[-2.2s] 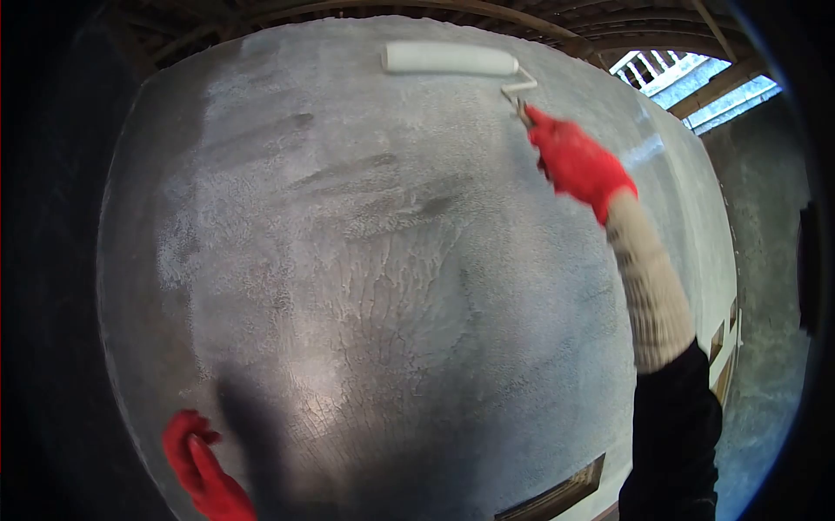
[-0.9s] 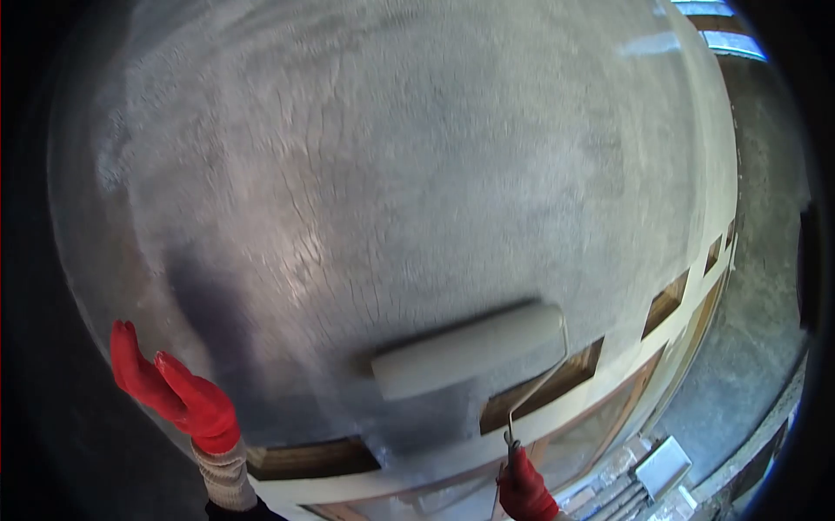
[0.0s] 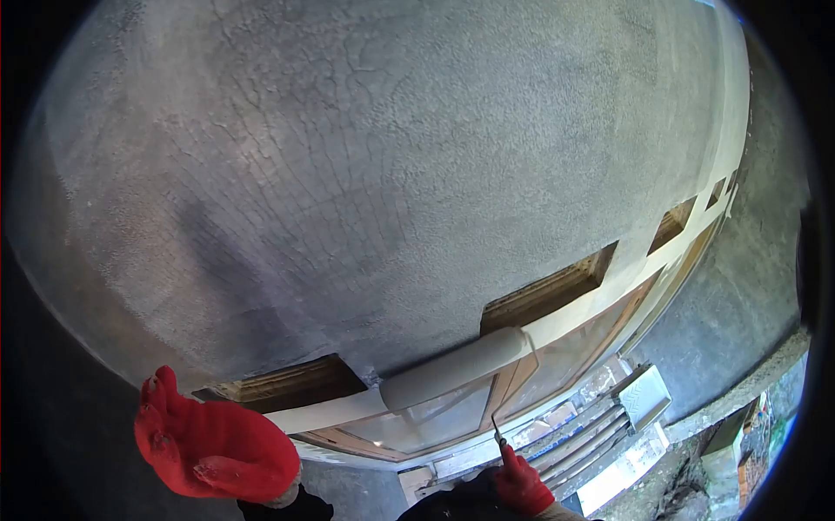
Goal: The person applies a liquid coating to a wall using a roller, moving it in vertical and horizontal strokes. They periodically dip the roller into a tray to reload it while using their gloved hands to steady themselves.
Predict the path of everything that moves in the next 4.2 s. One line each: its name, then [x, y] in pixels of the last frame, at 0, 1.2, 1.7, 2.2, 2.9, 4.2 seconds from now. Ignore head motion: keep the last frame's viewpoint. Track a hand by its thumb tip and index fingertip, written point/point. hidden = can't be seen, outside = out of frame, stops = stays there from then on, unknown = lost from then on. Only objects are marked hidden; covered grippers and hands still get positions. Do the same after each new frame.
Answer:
white paint roller: [457, 369] [426, 387] [319, 196] [313, 224] [198, 230] hidden
left hand: [199, 463]/[146, 428] [264, 485]/[217, 450] [380, 458]/[353, 430] [453, 422]/[444, 397] outside [55, 316]/[33, 301]
right hand: [498, 473]/[508, 443] [478, 486]/[488, 463] [394, 441]/[413, 382] [442, 457]/[431, 405] [426, 420]/[418, 353] unknown

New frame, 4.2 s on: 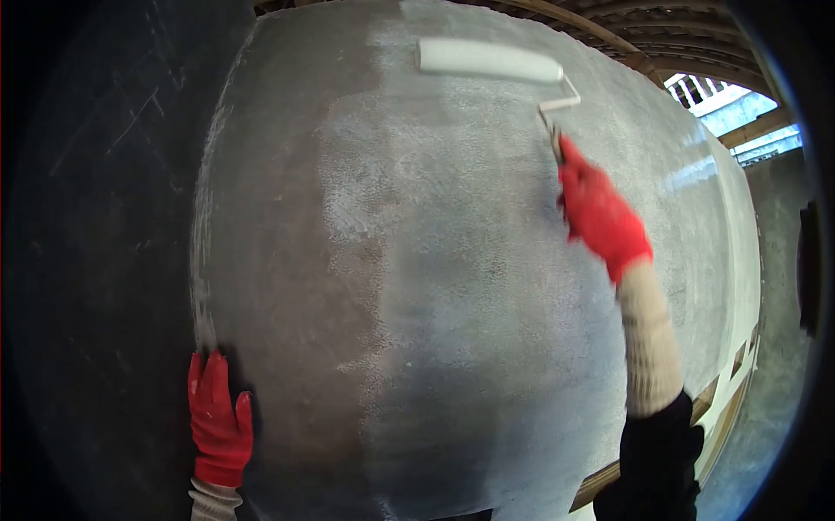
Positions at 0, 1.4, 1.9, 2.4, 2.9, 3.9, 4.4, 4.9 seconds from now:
white paint roller: [489, 60] [504, 90] [541, 163] [540, 193] [510, 455] [448, 431] [435, 430] [421, 380]
left hand: [241, 391]/[220, 355] [267, 409]/[233, 367] [268, 410]/[235, 369] [270, 408]/[237, 367] [261, 403]/[237, 364] [262, 410]/[238, 371] [262, 411]/[233, 374] outside/[449, 506]
right hand: [566, 164]/[564, 140] [601, 205]/[593, 184] [610, 320]/[617, 278] [605, 353]/[615, 314] outside outside outside outside/[443, 510]

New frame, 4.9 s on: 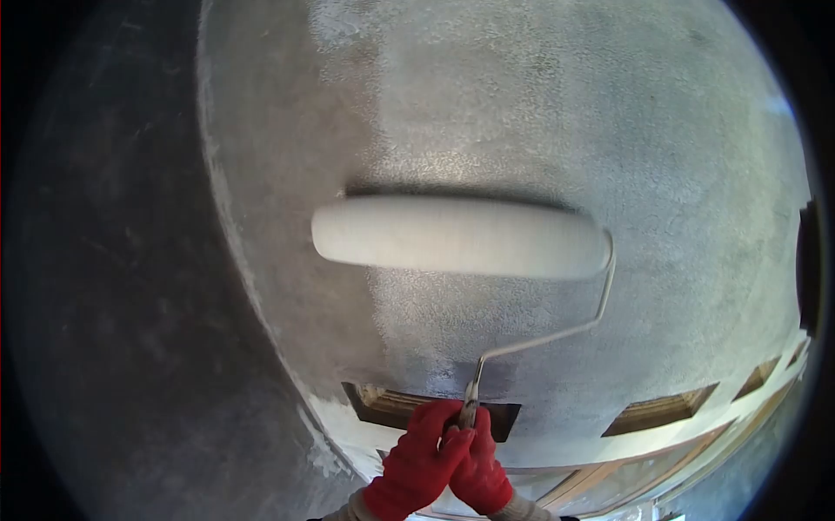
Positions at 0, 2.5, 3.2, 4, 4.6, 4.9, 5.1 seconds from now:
white paint roller: [459, 236] [458, 146] [484, 74] [492, 12] [463, 105] [462, 81] [462, 97]
left hand: [464, 430]/[461, 406] [488, 366]/[482, 402] [511, 334]/[482, 366] [491, 309]/[437, 306] [451, 343]/[409, 347] [466, 348]/[426, 343] [471, 360]/[431, 365]
right hand: [446, 432]/[456, 407] [518, 520]/[498, 504] [455, 465]/[429, 391] [506, 474]/[451, 457] [540, 479]/[484, 487] [524, 485]/[476, 488] [510, 492]/[487, 455]

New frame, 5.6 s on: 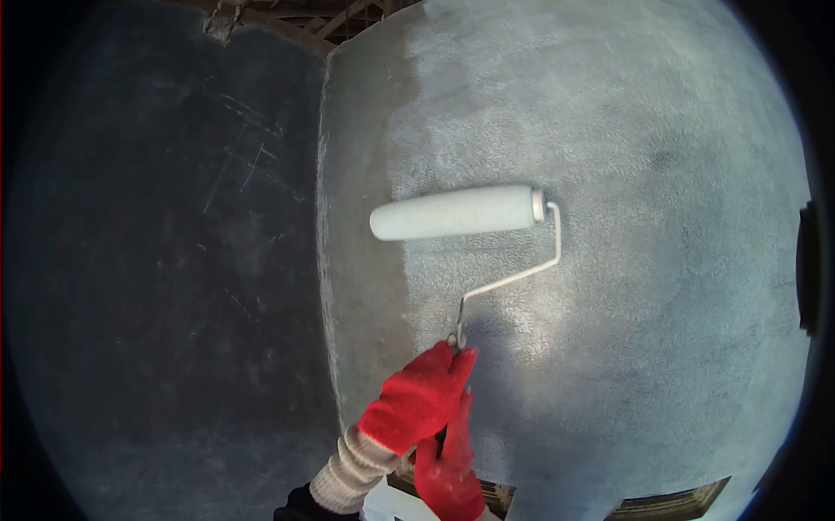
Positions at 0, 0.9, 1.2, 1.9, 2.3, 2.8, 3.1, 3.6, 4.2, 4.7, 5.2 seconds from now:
white paint roller: [457, 212] [383, 70] [377, 26] [369, 25] [370, 20] [358, 55] [343, 60] [359, 59] [311, 107] [338, 122] [352, 151]
left hand: [472, 369]/[456, 355] [323, 309]/[326, 310] [329, 321]/[327, 319] [328, 332]/[324, 320] [330, 345]/[327, 330] [332, 345]/[328, 330] [334, 342]/[330, 328] [334, 323]/[335, 315] [383, 92]/[398, 104] [398, 162]/[404, 162] [354, 224]/[370, 235]
right hand: [419, 431]/[459, 390] [444, 154]/[456, 118] [431, 66]/[430, 44] [441, 51]/[430, 41] [444, 52]/[433, 32] [417, 91]/[429, 73] [395, 101]/[412, 88] [365, 77]/[380, 85] [403, 133]/[410, 129] [413, 199]/[404, 170] [349, 288]/[360, 245]

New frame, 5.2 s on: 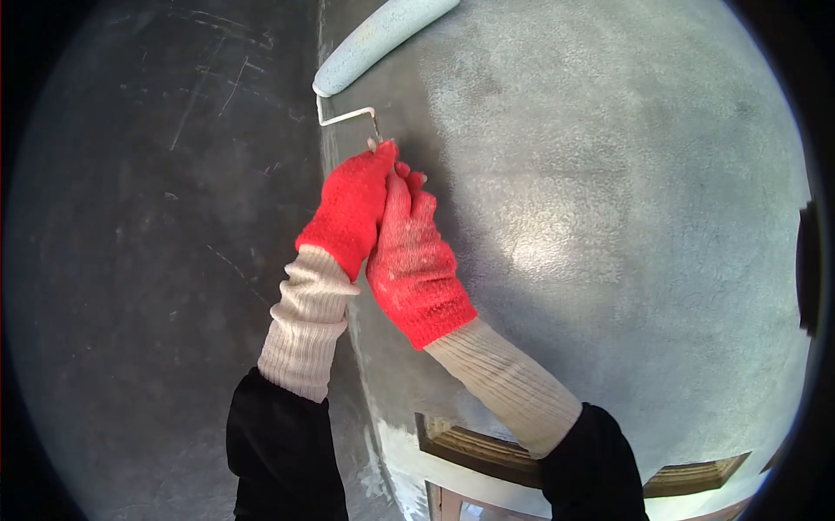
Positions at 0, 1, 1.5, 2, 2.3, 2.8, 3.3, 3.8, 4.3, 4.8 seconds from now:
white paint roller: [380, 35] [410, 277] [420, 353] [444, 379] [442, 290] [482, 306] [475, 372] [462, 382] [444, 339] [435, 360]
left hand: [383, 134]/[404, 151] [379, 372]/[382, 388] [390, 428]/[393, 437] [413, 464]/[419, 477] [421, 441]/[433, 466] [445, 424]/[438, 429] [450, 444]/[442, 449] [438, 448]/[429, 453] [417, 427]/[411, 433] [413, 444]/[409, 448]
right hand: [380, 224]/[396, 163] [419, 467]/[412, 451] [432, 501]/[420, 493] [432, 505]/[428, 492] [428, 513]/[411, 505] [445, 496]/[434, 477] outside/[438, 511] [461, 516]/[447, 508] outside/[447, 520] outside

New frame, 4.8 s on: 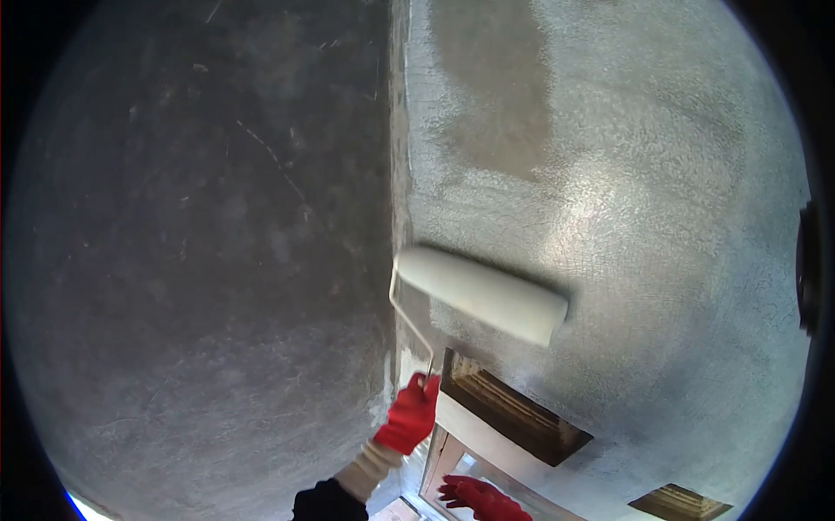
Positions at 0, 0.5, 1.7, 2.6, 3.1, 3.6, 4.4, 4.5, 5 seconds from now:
white paint roller: [481, 293] [474, 315] [428, 357] [456, 363] [445, 384] [443, 384] [444, 387] [458, 390] [467, 375]
left hand: [437, 385]/[430, 388] [429, 396]/[422, 400] [410, 476]/[412, 506] [419, 453]/[420, 444] [419, 457]/[423, 452] [413, 461]/[416, 460] [409, 463]/[409, 457] [415, 465]/[413, 457] [425, 461]/[428, 456]
right hand: [470, 491]/[448, 480] [455, 488]/[438, 481] [423, 477]/[402, 458] [418, 430]/[416, 428] [416, 437]/[415, 436] [411, 438]/[409, 437] [407, 445]/[407, 443] [413, 447]/[413, 446] [424, 439]/[424, 439]

